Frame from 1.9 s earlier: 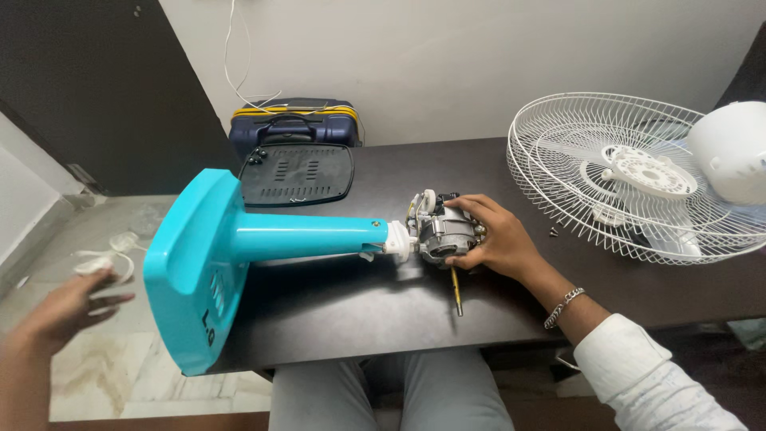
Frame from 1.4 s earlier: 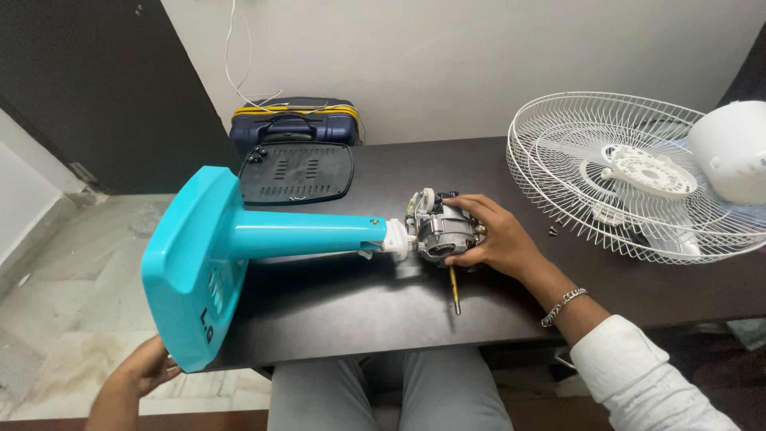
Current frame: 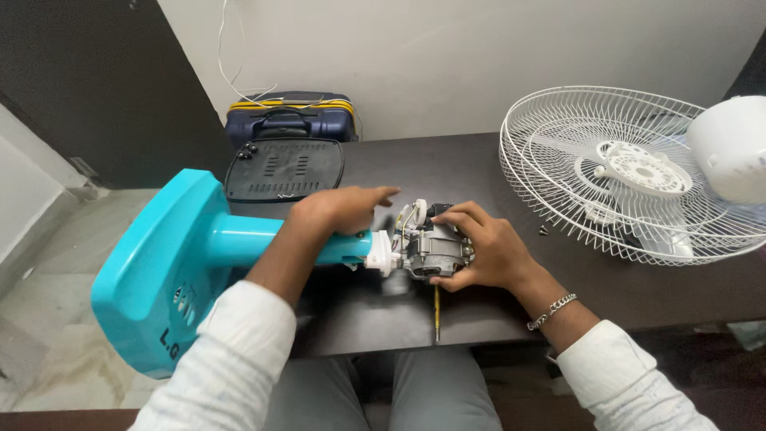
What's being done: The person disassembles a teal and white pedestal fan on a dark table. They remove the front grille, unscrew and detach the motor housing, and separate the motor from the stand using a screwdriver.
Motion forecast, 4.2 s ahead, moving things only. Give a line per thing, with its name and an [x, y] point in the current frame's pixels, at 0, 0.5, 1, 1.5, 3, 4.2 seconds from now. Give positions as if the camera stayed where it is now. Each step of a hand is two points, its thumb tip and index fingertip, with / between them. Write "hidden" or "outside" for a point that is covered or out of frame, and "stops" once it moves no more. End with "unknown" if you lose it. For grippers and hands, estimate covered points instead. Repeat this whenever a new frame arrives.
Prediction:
teal fan stand with motor: [263, 242] [265, 237] [262, 239] [261, 238] [272, 227] [272, 229]
yellow screwdriver: hidden hidden hidden hidden [510, 223] [474, 211]
left hand: [357, 218]/[399, 186] [361, 226]/[401, 205] [359, 205]/[371, 192] [381, 276]/[373, 212] [381, 256]/[363, 224] [375, 253]/[369, 217]
right hand: [432, 280]/[439, 223] [431, 282]/[439, 222] [430, 280]/[433, 217] [430, 265]/[433, 205] [484, 203]/[484, 193] [455, 207]/[461, 209]

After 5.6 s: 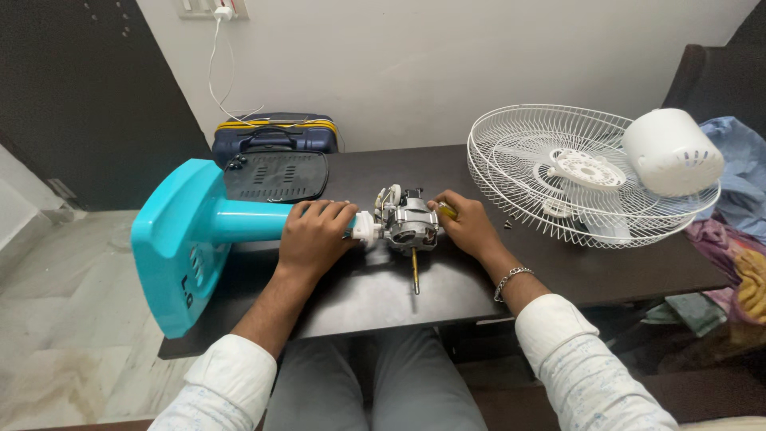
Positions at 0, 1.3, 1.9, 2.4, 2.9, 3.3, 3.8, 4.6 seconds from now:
teal fan stand with motor: [266, 221] [261, 221] [268, 226] [264, 223] [263, 220] [264, 222] [260, 217] [275, 208]
left hand: [355, 242]/[352, 210] [350, 251]/[355, 203] [273, 235]/[281, 238] [315, 220]/[322, 224] [318, 222]/[327, 222] [326, 225]/[324, 222] [314, 218]/[321, 217] [307, 208]/[306, 209]
right hand: [429, 207]/[435, 206] [429, 205]/[436, 206] [432, 207]/[434, 234] [417, 223]/[429, 244] [431, 256]/[433, 194] [425, 252]/[415, 209] [430, 235]/[429, 192] [437, 195]/[426, 210]

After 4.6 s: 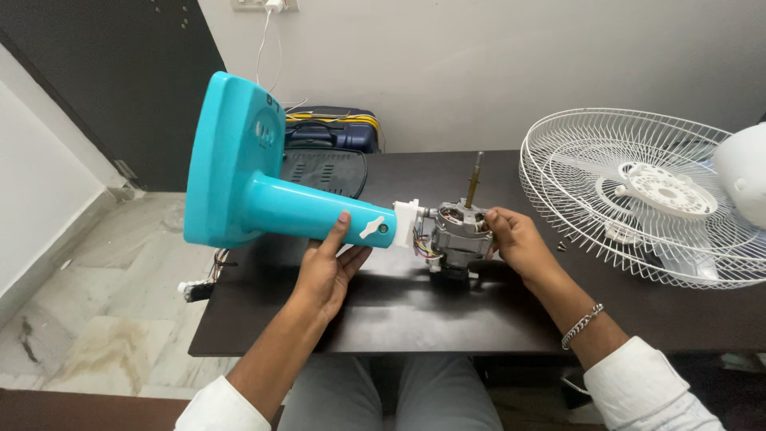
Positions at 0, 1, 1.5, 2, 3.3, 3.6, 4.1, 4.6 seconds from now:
teal fan stand with motor: [311, 213] [307, 231] [311, 230] [314, 230] [321, 230] [330, 232] stops
black and white wired switch assembly: [196, 291] [196, 291] [196, 291] [188, 310] [188, 315] [218, 327] [226, 301] [226, 301]
left hand: [344, 218]/[343, 215] [338, 228]/[342, 230] [175, 290]/[116, 288] [192, 314]/[210, 293] [197, 324]/[208, 302] [221, 336]/[223, 318] [204, 379]/[208, 295] [340, 243]/[342, 244]
right hand: [488, 209]/[472, 225] [463, 237]/[458, 234] [466, 233]/[460, 230] [469, 232]/[464, 226] [473, 230]/[466, 234] [484, 228]/[478, 236] [488, 227]/[484, 242] [488, 233]/[480, 242]

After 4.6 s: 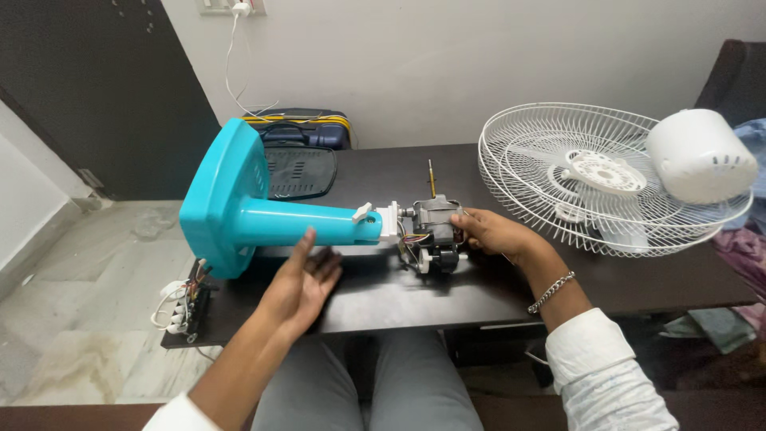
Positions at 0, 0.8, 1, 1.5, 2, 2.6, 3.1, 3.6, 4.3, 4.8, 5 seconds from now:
teal fan stand with motor: [299, 225] [302, 222] [303, 222] [306, 222] [307, 222] [311, 220] [310, 219] [308, 220] [314, 223] stops
yellow screwdriver: hidden [526, 191] [470, 207] [411, 203] [404, 193] [394, 189] [398, 187] [399, 181] [398, 192] [393, 203] [392, 207]
left hand: [309, 234]/[313, 237] [305, 214]/[313, 207] [305, 213]/[314, 216] [308, 215]/[320, 208] [328, 215]/[349, 219] [357, 218]/[365, 223] [355, 218]/[363, 222] [356, 220]/[363, 225] [361, 222]/[370, 224] [364, 227]/[368, 217] [365, 230]/[368, 212]
right hand: [450, 217]/[445, 227] [503, 181]/[500, 204] [504, 176]/[469, 198] [403, 196]/[407, 199] [390, 195]/[398, 185] [387, 189]/[390, 151] [386, 189]/[391, 151] [384, 187]/[394, 145] [380, 202]/[387, 154] [404, 190]/[396, 195] [410, 211]/[394, 237]

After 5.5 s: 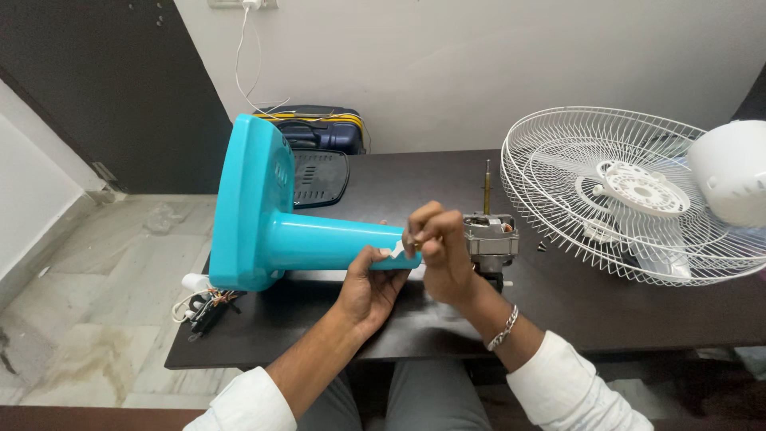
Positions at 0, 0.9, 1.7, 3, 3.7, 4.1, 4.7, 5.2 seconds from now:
yellow screwdriver: [415, 243] hidden hidden [403, 272] [412, 253] [416, 242] [419, 235] [414, 235]
left hand: [384, 251]/[387, 228] [386, 248]/[392, 230] [384, 252]/[389, 227] [384, 252]/[401, 245] [386, 253]/[395, 233] stops
right hand: [435, 248]/[424, 237] [430, 250]/[420, 250] [449, 229]/[438, 266] [402, 307]/[409, 272] [404, 242]/[395, 220] [409, 253]/[406, 223] [423, 240]/[412, 214] [396, 250]/[395, 210]

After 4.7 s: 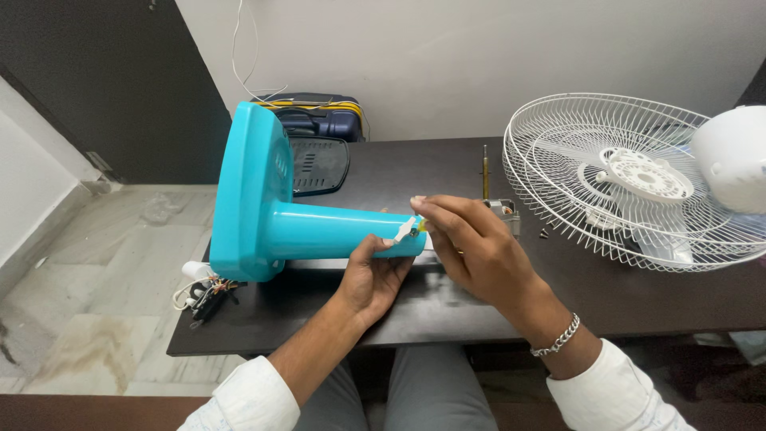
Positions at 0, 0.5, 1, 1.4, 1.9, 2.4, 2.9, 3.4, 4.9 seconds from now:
yellow screwdriver: [423, 224] [417, 224] hidden hidden hidden hidden hidden [422, 197] [418, 193]
left hand: [389, 242]/[391, 217] [389, 244]/[394, 220] [389, 243]/[396, 219] [389, 241]/[397, 220] [389, 238]/[399, 229] [389, 240]/[396, 222] [386, 239]/[391, 216] [383, 232]/[393, 230] [396, 250]/[402, 239]
right hand: [427, 229]/[416, 203] [400, 239]/[398, 198] [412, 244]/[397, 216] [410, 238]/[393, 210] [398, 257]/[389, 226] [394, 259]/[406, 236] [398, 246]/[400, 226] [404, 209]/[412, 151] [410, 191]/[409, 138]

